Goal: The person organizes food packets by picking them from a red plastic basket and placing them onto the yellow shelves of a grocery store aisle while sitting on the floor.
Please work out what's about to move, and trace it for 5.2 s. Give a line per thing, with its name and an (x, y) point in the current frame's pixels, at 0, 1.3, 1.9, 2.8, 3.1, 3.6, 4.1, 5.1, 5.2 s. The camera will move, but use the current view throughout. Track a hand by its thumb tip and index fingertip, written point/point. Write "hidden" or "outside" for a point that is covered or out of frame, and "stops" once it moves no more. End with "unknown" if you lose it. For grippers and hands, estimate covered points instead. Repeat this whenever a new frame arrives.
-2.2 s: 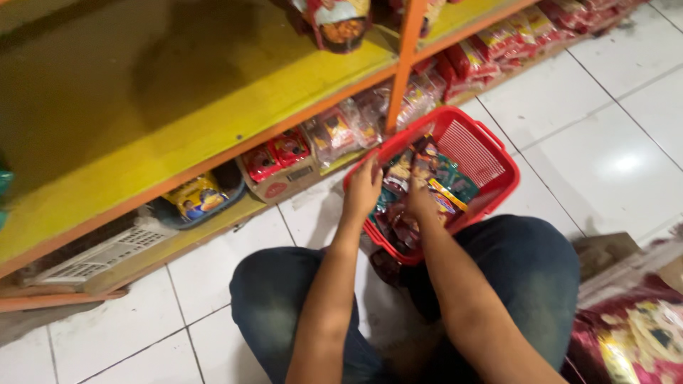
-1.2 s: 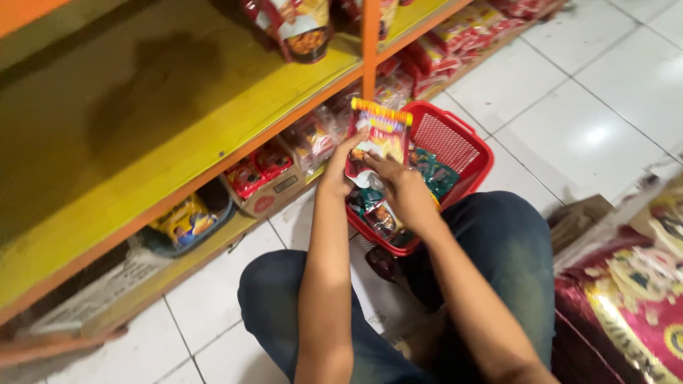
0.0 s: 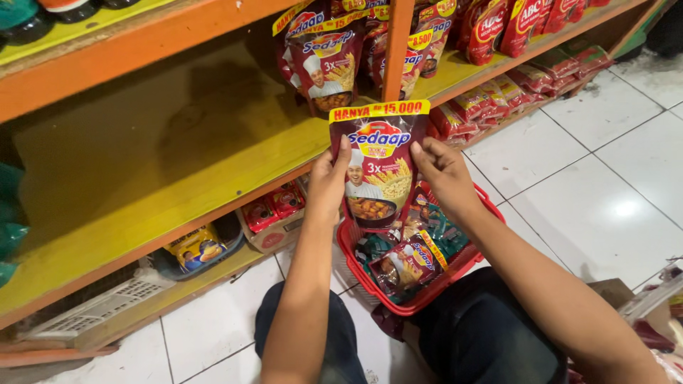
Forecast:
maroon Sedaap soy sauce pouch: (378, 162) (344, 102) (339, 77) (343, 69) (350, 74) stops
maroon Sedaap soy sauce pouch: (411, 263) (411, 263) (411, 263) (411, 263) (411, 263) (411, 263) (412, 216) (417, 176) (379, 180)
left hand: (343, 140)/(360, 144) (313, 89)/(317, 102) (337, 126)/(308, 102) (342, 129)/(301, 100) (380, 147)/(361, 116) (389, 202)/(389, 195) (397, 255)/(389, 249) (368, 132)/(378, 131) (343, 135)/(360, 142)
right hand: (411, 145)/(403, 154) (375, 107)/(374, 108) (354, 126)/(366, 81) (362, 132)/(362, 86) (422, 146)/(419, 122) (420, 199)/(419, 184) (415, 221)/(410, 215) (405, 126)/(409, 125) (384, 120)/(385, 119)

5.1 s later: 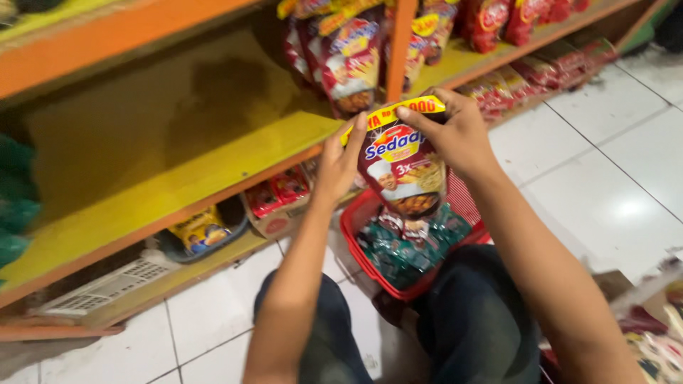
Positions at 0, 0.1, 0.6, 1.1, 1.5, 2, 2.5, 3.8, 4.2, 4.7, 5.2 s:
maroon Sedaap soy sauce pouch: (400, 160) (373, 161) (300, 157) (289, 164) (266, 100) (274, 76) (274, 71) (259, 81) stops
maroon Sedaap soy sauce pouch: (388, 209) (388, 209) (388, 209) (388, 209) (388, 209) (388, 209) (388, 209) (388, 209) (382, 210) (378, 174) (376, 143)
left hand: (365, 121)/(375, 120) (340, 124)/(358, 131) (273, 126)/(298, 130) (257, 125)/(275, 130) (265, 127)/(246, 115) (265, 122)/(254, 107) (286, 130)/(255, 107) (362, 218)/(361, 192) (371, 208)/(361, 190) (324, 147)/(315, 130) (310, 145)/(323, 143)
right hand: (402, 114)/(406, 114) (380, 108)/(383, 108) (312, 149)/(312, 106) (325, 145)/(320, 147) (296, 74)/(298, 86) (302, 136)/(292, 85) (299, 132)/(295, 85) (392, 223)/(392, 202) (386, 221)/(388, 214) (390, 165)/(388, 163) (419, 133)/(402, 118)

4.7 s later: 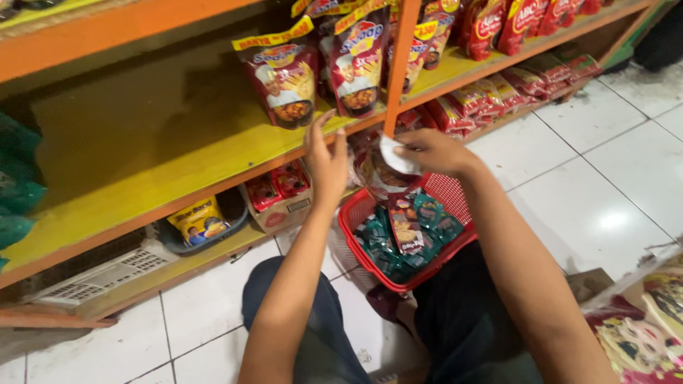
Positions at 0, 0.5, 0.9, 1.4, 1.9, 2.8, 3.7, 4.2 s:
maroon Sedaap soy sauce pouch: (386, 165) (386, 134) (386, 142) (372, 181) (349, 154) (321, 89) (293, 73) (287, 58)
left hand: (338, 136)/(329, 121) (325, 134)/(336, 135) (347, 133)/(350, 132) (350, 154)/(351, 145) (322, 124)/(287, 104) (289, 103)/(288, 108) (297, 114)/(270, 103) (300, 118)/(262, 88)
right hand: (399, 156)/(396, 155) (427, 121)/(412, 108) (444, 120)/(431, 113) (359, 167)/(359, 160) (372, 143)/(366, 147) (344, 82)/(341, 86) (322, 130)/(303, 78) (321, 115)/(304, 72)

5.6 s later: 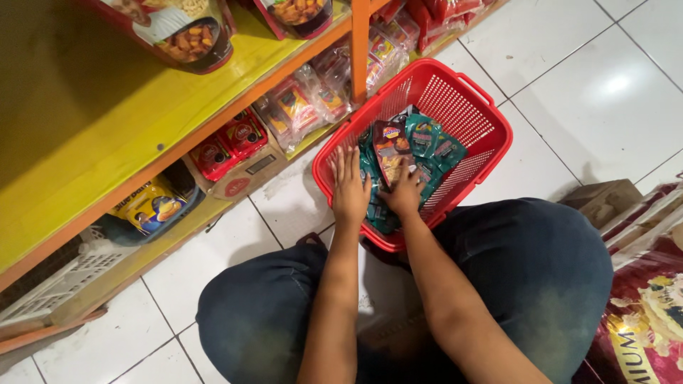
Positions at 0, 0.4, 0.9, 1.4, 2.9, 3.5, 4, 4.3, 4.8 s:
maroon Sedaap soy sauce pouch: (392, 149) (392, 147) (371, 165) (377, 162) (382, 186) (398, 165) (414, 148) (421, 155) (277, 123)
left hand: (370, 175)/(354, 148) (367, 175)/(352, 151) (335, 146)/(348, 149) (348, 127)/(357, 117) (344, 135)/(362, 146) (403, 165)/(393, 146) (415, 196)/(396, 156) (424, 218)/(409, 182) (342, 179)/(336, 154)
right hand: (380, 195)/(407, 160) (384, 182)/(394, 172) (377, 176)/(373, 151) (403, 200)/(412, 199) (400, 116)/(394, 118) (422, 96)/(415, 100) (455, 74)/(445, 79) (465, 56)/(453, 61) (372, 157)/(354, 141)

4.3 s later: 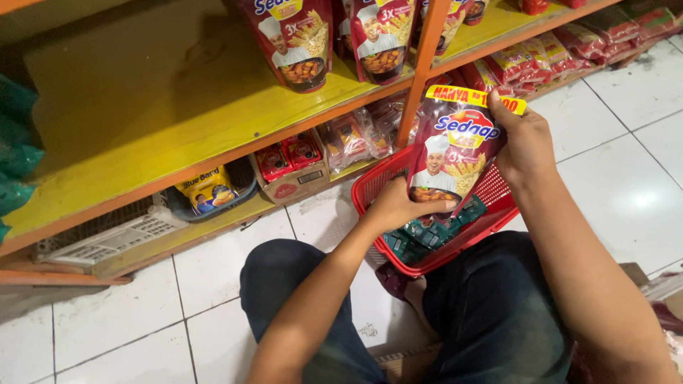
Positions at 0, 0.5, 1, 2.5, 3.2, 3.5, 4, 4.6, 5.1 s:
maroon Sedaap soy sauce pouch: (457, 149) (371, 102) (381, 105) (342, 82) (317, 41) (325, 39) (320, 39) (313, 30) (316, 32)
left hand: (448, 210)/(439, 186) (395, 159)/(392, 144) (394, 186)/(387, 145) (287, 106)/(299, 91) (316, 90)/(268, 55) (316, 92)/(270, 44) (320, 90)/(269, 50) (322, 91)/(263, 44) (322, 95)/(269, 47)
right hand: (497, 93)/(488, 97) (418, 151)/(405, 142) (415, 155)/(407, 154) (369, 106)/(361, 116) (335, 112)/(331, 49) (348, 108)/(331, 43) (347, 108)/(332, 45) (350, 113)/(326, 47) (347, 108)/(327, 48)

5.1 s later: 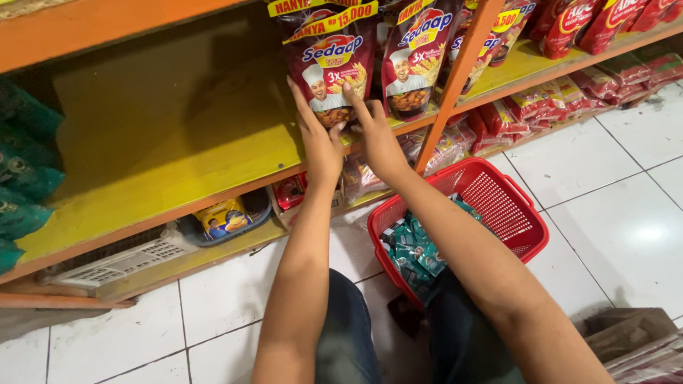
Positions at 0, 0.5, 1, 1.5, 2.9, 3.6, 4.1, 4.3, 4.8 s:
red plastic basket: (457, 231) (457, 231) (457, 231) (447, 234) (343, 264) stops
maroon Sedaap soy sauce pouch: (333, 66) (330, 125) (330, 125) (330, 125) (330, 125) (330, 125) (330, 125) (330, 125) hidden
green Bango soy sauce pouch: hidden hidden hidden hidden (326, 270) (327, 262) (320, 269) (314, 275) (326, 306)
left hand: (339, 126)/(291, 84) (356, 131)/(300, 93) (424, 215)/(407, 175) (385, 256)/(378, 223) (292, 280)/(264, 261) (308, 264)/(300, 244) (308, 268)/(291, 250) (319, 259)/(290, 239) (311, 277)/(315, 268)
right hand: (363, 140)/(347, 84) (376, 139)/(361, 94) (447, 135)/(455, 105) (425, 206)/(411, 164) (389, 236)/(394, 201) (335, 285)/(325, 257) (327, 274)/(328, 267) (318, 260)/(316, 258) (322, 271)/(321, 260)

